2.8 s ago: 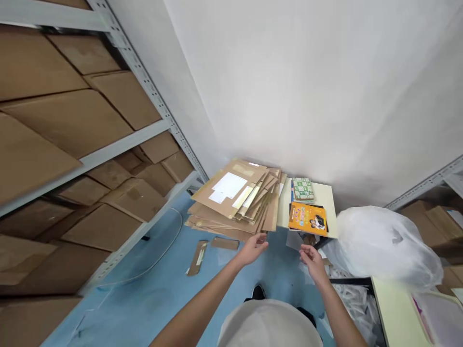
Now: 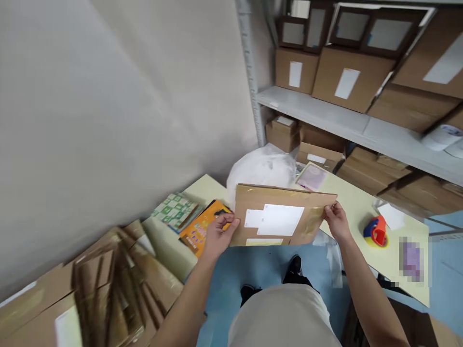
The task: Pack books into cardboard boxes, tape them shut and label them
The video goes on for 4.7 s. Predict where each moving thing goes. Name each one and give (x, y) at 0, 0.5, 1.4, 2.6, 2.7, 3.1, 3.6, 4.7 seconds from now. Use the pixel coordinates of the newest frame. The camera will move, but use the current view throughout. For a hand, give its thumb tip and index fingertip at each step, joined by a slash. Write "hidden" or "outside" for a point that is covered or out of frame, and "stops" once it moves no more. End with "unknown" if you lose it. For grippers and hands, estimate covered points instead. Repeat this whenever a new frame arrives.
small cardboard box with white labels: (282, 217) (362, 195) (355, 177) (358, 185) (358, 185) (359, 186) (360, 190) (357, 194)
left hand: (240, 218)/(233, 220) (325, 186)/(316, 172) (328, 181)/(325, 177) (325, 189)/(326, 181) (324, 190)/(324, 178) (331, 192)/(336, 181) (335, 198)/(338, 182) (336, 205)/(341, 196)
right hand: (325, 205)/(323, 201) (384, 212)/(380, 211) unknown

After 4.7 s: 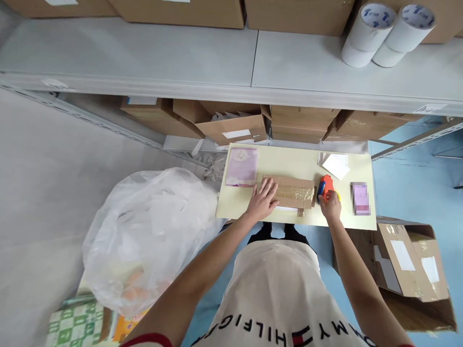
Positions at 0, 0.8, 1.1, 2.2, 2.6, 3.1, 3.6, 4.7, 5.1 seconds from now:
small cardboard box with white labels: (288, 194) (285, 197) (280, 205) (282, 198) (284, 196) (289, 192) (283, 191) (280, 191) (282, 188)
blue and orange tape dispenser: (327, 190) (297, 189) (297, 191) (288, 192) (294, 190) (328, 191) (325, 195) (339, 202) (339, 202)
left hand: (277, 201)/(279, 185) (275, 189)/(276, 182) (281, 179)/(283, 184) (263, 187)/(256, 174) (277, 203)/(274, 174) (294, 209)/(291, 178) (308, 209)/(311, 191) (261, 192)/(257, 187) (259, 176)/(263, 174)
right hand: (320, 194)/(324, 192) (305, 174)/(309, 183) (305, 177)/(310, 185) (294, 179)/(302, 190) (299, 178)/(308, 190) (330, 182)/(337, 194) (325, 192)/(334, 196) (298, 205)/(303, 186) (309, 178)/(302, 180)

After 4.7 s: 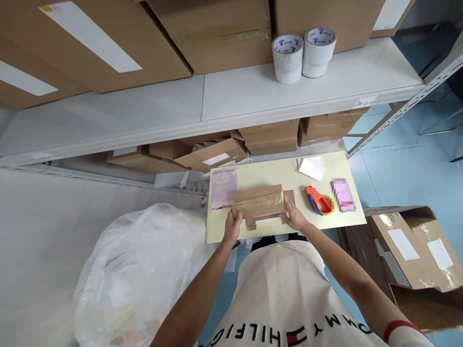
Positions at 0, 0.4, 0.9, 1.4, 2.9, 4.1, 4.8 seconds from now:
small cardboard box with white labels: (259, 205) (259, 202) (262, 200) (264, 206) (260, 206) (268, 207) (270, 204)
pale purple wrapped book: (224, 189) (224, 189) (224, 189) (224, 189) (224, 189) (224, 189) (189, 188)
left hand: (239, 210)/(238, 206) (232, 196)/(240, 192) (230, 209)/(240, 206) (245, 210)/(236, 197) (251, 227)/(237, 197) (228, 200)/(215, 196) (179, 207)/(175, 201)
right hand: (280, 215)/(281, 195) (282, 186)/(279, 190) (289, 217)/(285, 199) (290, 199)/(293, 186) (279, 222)/(279, 182) (248, 224)/(242, 210) (277, 214)/(298, 191)

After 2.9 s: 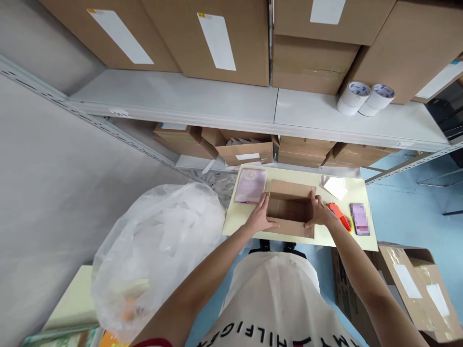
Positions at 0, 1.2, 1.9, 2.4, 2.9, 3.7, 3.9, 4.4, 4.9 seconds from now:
small cardboard box with white labels: (290, 208) (304, 212) (298, 209) (294, 210) (294, 212) (286, 207) stops
pale purple wrapped book: (251, 185) (252, 186) (241, 175) (307, 196) (307, 201) (292, 204) (292, 205) (286, 204) (287, 205)
left hand: (279, 226)/(269, 195) (253, 197)/(240, 191) (228, 189)/(223, 183) (285, 194)/(292, 189) (285, 198)/(290, 195) (277, 203)/(283, 198) (281, 201)/(284, 198) (266, 206)/(273, 197) (262, 203)/(267, 192)
right hand: (305, 227)/(311, 191) (276, 222)/(272, 208) (304, 220)/(327, 203) (304, 218)/(323, 202) (305, 218)/(321, 201) (305, 218)/(309, 197) (305, 218)/(304, 194) (303, 223)/(295, 194) (299, 221)/(297, 194)

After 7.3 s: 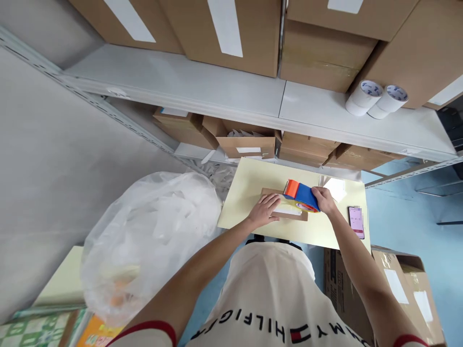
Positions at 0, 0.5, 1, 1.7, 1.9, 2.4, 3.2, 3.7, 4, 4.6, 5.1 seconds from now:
blue and orange tape dispenser: (302, 196) (298, 199) (302, 202) (301, 201) (303, 201) (324, 209) (331, 206) (330, 218) stops
left hand: (280, 219)/(283, 201) (285, 190)/(287, 194) (257, 194)/(256, 198) (278, 219)/(271, 185) (274, 217)/(279, 187) (305, 226)/(308, 202) (310, 224)/(313, 205) (268, 202)/(266, 195) (269, 211)/(264, 195) (259, 203)/(258, 194) (284, 206)/(286, 194)
right hand: (312, 187)/(320, 199) (305, 189)/(315, 198) (307, 193)/(319, 203) (306, 193)/(318, 203) (311, 195)/(320, 205) (326, 201)/(332, 211) (335, 206)/(339, 210) (325, 228)/(327, 219) (300, 217)/(305, 204) (298, 202)/(294, 202) (325, 228)/(330, 222)

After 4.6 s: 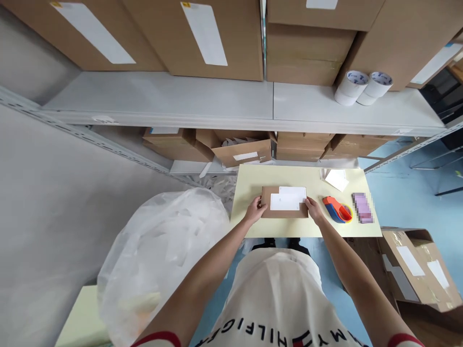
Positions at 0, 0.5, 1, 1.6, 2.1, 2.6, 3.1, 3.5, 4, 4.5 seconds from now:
blue and orange tape dispenser: (337, 209) (336, 209) (335, 214) (336, 224) (331, 224) (321, 235) (310, 238) (306, 239) (309, 196) (311, 199)
left hand: (266, 205)/(263, 197) (291, 203)/(291, 192) (329, 197)/(326, 192) (344, 201)/(338, 211) (328, 206)/(325, 209) (308, 204)/(306, 201) (301, 210)/(310, 203) (288, 219)/(292, 213) (297, 185)/(296, 176) (301, 188)/(301, 178)
right hand: (304, 197)/(300, 197) (334, 217)/(337, 210) (339, 221)/(335, 223) (342, 234)/(333, 234) (338, 231)/(328, 237) (327, 234)/(315, 245) (315, 237)/(304, 248) (311, 238)/(302, 248) (312, 186)/(308, 191) (316, 207)/(310, 192)

